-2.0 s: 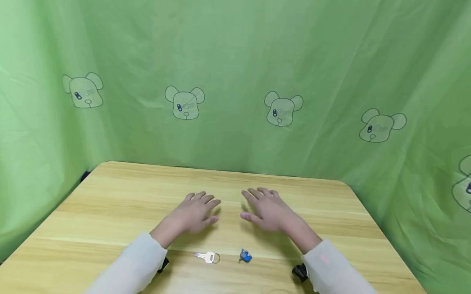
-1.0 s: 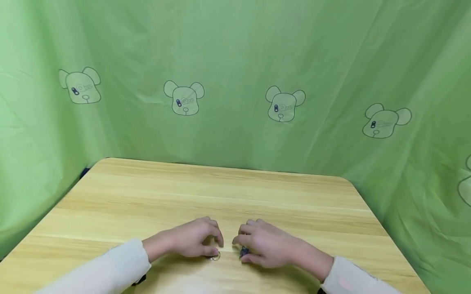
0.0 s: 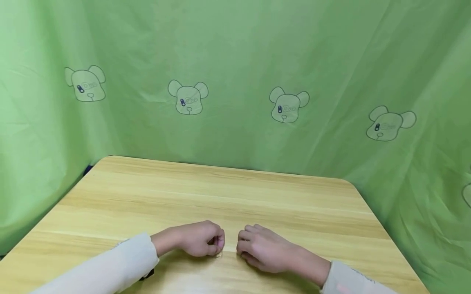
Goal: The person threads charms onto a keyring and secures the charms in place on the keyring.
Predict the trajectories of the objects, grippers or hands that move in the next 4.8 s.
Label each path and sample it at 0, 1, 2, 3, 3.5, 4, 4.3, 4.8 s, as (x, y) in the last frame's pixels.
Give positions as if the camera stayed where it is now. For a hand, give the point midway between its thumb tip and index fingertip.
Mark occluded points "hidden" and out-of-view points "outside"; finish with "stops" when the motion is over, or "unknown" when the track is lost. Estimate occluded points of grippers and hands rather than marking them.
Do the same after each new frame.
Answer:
silver key on a keyring: (220, 252) (223, 231) (233, 196) (237, 196) stops
small blue charm: (245, 246) (243, 223) (245, 196) stops
left hand: (229, 249) (235, 223) (244, 190) stops
right hand: (252, 253) (253, 218) (256, 190) (254, 188) stops

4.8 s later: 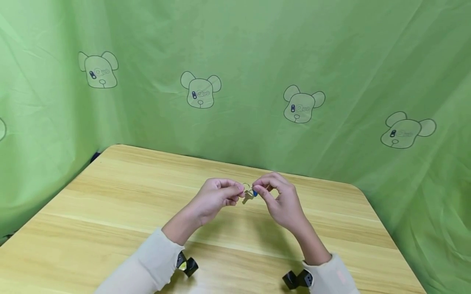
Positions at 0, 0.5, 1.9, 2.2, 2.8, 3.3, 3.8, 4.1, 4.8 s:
silver key on a keyring: (247, 194) (246, 194) (240, 197) (238, 199) (246, 199) (247, 202) (249, 197) (249, 197) (253, 197)
small blue charm: (255, 193) (257, 193) (247, 203) (247, 204) (252, 200) (251, 200) (252, 197) (253, 196) (257, 199)
left hand: (256, 189) (255, 188) (253, 190) (253, 191) (259, 194) (262, 196) (261, 193) (262, 193) (260, 188)
right hand: (266, 186) (266, 187) (261, 195) (261, 195) (266, 192) (264, 191) (267, 189) stops

